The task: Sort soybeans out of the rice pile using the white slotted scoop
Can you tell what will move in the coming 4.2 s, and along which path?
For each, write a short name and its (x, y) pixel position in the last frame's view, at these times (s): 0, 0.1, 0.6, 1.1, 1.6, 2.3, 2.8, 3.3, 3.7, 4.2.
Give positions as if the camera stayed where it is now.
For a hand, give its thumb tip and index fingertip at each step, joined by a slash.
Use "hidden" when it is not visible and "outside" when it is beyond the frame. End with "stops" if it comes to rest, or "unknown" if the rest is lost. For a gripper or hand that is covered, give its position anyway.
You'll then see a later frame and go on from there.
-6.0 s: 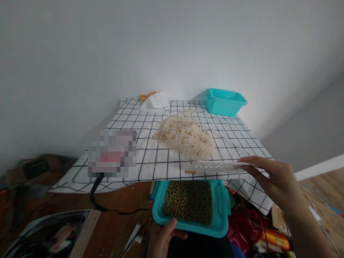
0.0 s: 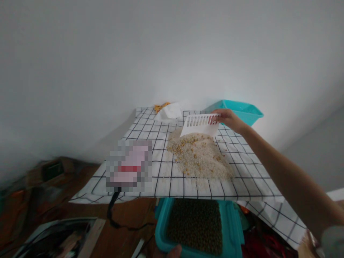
white slotted scoop: (200, 125) (202, 126) (245, 133) (273, 154) (269, 155) (267, 156) (279, 173) (281, 165) (289, 181) (278, 181)
teal tub holding beans: hidden hidden (204, 224) (240, 224) (260, 218) (287, 223) (254, 222) (255, 227) (253, 226) (247, 228)
right hand: (210, 119)/(210, 120) (213, 120)/(212, 121) (261, 130)/(256, 131) (293, 153)/(286, 152) (294, 158)/(287, 154) (292, 152)/(283, 152) (314, 172)/(300, 172) (307, 166)/(297, 163) (326, 188)/(311, 183) (313, 187)/(301, 182)

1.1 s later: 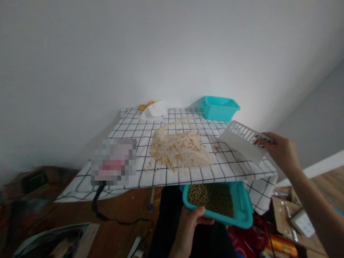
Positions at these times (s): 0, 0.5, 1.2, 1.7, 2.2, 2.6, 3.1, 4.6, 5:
white slotted scoop: (245, 141) (243, 143) (240, 143) (248, 156) (251, 150) (254, 162) (246, 163) (196, 129) (185, 129)
teal tub holding beans: (216, 202) (232, 196) (253, 197) (227, 199) (227, 202) (225, 202) (220, 205) (174, 203) (174, 204)
left hand: (206, 206)/(205, 203) (222, 195)/(221, 195) (240, 192)/(239, 196) (215, 199)/(216, 197) (217, 202)/(218, 204) (215, 205)/(215, 207) (208, 207)/(207, 210) (162, 209)/(159, 211) (163, 210)/(160, 211)
right hand: (259, 139)/(255, 139) (261, 143)/(256, 140) (257, 138)/(253, 139) (271, 152)/(264, 154) (269, 148)/(263, 147) (279, 164)/(270, 161) (270, 164)/(262, 161) (207, 126)/(204, 128) (198, 127)/(194, 131)

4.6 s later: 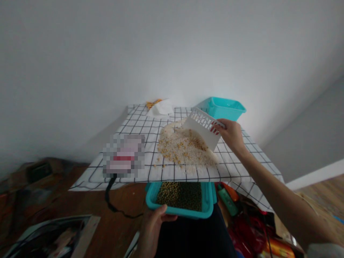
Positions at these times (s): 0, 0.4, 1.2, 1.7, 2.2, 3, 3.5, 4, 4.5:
white slotted scoop: (203, 128) (194, 128) (197, 137) (194, 136) (185, 139) (166, 141) (172, 143) (213, 152) (226, 167)
pile of rice mixed with soybeans: (184, 145) (185, 146) (184, 147) (183, 147) (183, 148) (181, 150) (180, 150) (177, 147) (178, 145)
left hand: (170, 202)/(167, 204) (171, 204)/(168, 205) (169, 203)/(169, 205) (169, 204)/(168, 206) (170, 204)/(168, 203) (169, 206)/(168, 205) (169, 206)/(167, 205) (169, 207)/(170, 202) (170, 210)/(171, 208)
right hand: (215, 125)/(212, 127) (207, 126)/(202, 129) (209, 135)/(205, 137) (206, 134)/(202, 134) (198, 138)/(193, 136) (186, 137)/(176, 138) (190, 137)/(182, 137) (229, 152)/(226, 149) (246, 167)/(242, 164)

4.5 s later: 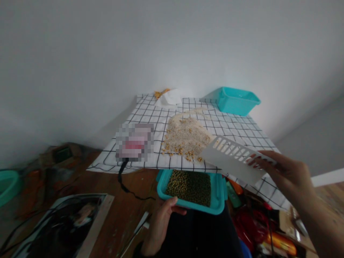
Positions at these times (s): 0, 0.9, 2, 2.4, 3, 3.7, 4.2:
white slotted scoop: (235, 159) (236, 164) (225, 156) (221, 151) (222, 156) (212, 148) (206, 152)
teal tub holding beans: (191, 190) (194, 189) (190, 188) (188, 188) (183, 189) (181, 189) (180, 189)
left hand: (177, 195)/(178, 194) (181, 191)/(181, 194) (178, 184)/(178, 191) (176, 184)/(175, 192) (171, 187)/(169, 193) (168, 184)/(168, 191) (167, 183)/(167, 190)
right hand: (257, 161)/(252, 157) (260, 165)/(254, 161) (245, 153)/(236, 150) (239, 145)/(232, 145) (240, 149)/(232, 149) (230, 141)/(222, 141) (223, 145)/(216, 146)

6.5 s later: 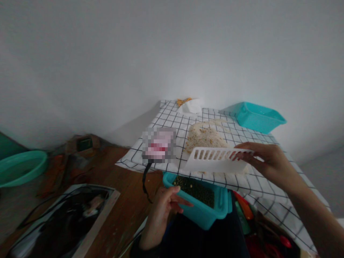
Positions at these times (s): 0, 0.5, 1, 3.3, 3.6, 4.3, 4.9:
white slotted scoop: (216, 160) (234, 172) (230, 174) hidden (285, 159) (290, 166) (289, 168)
teal tub holding beans: (196, 198) (200, 201) (200, 201) (218, 206) (250, 214) stops
left hand: (183, 185)/(183, 196) (187, 192)/(185, 197) (186, 190)/(187, 199) (205, 199)/(203, 204) (232, 207)/(231, 206) (237, 208)/(237, 210) (236, 208)/(235, 209)
right hand: (239, 154)/(231, 154) (260, 171)/(251, 170) (253, 171)/(246, 170) unknown

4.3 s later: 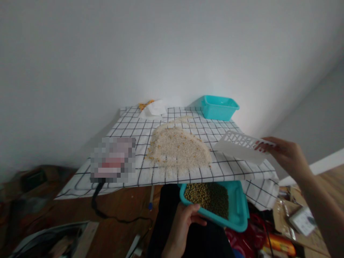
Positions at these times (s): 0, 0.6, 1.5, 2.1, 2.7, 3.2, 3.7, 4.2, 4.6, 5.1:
white slotted scoop: (243, 147) (243, 149) (246, 163) (235, 154) (208, 137) (200, 135) (204, 143) (206, 147) (208, 151) (220, 161)
teal tub holding beans: (213, 203) (213, 202) (212, 202) (200, 210) (188, 210) stops
left hand: (201, 202)/(203, 203) (201, 202)/(203, 202) (198, 202)/(199, 203) (185, 215)/(185, 216) (173, 216)/(171, 222) (172, 211)/(171, 219) stops
right hand: (260, 146)/(256, 144) (262, 149)/(258, 146) (265, 160)/(260, 158) (254, 151)/(251, 149) (217, 130)/(217, 132) (212, 130)/(210, 129) (217, 138)/(214, 138) (222, 144)/(217, 141) (226, 147)/(221, 145) (239, 157)/(233, 154)

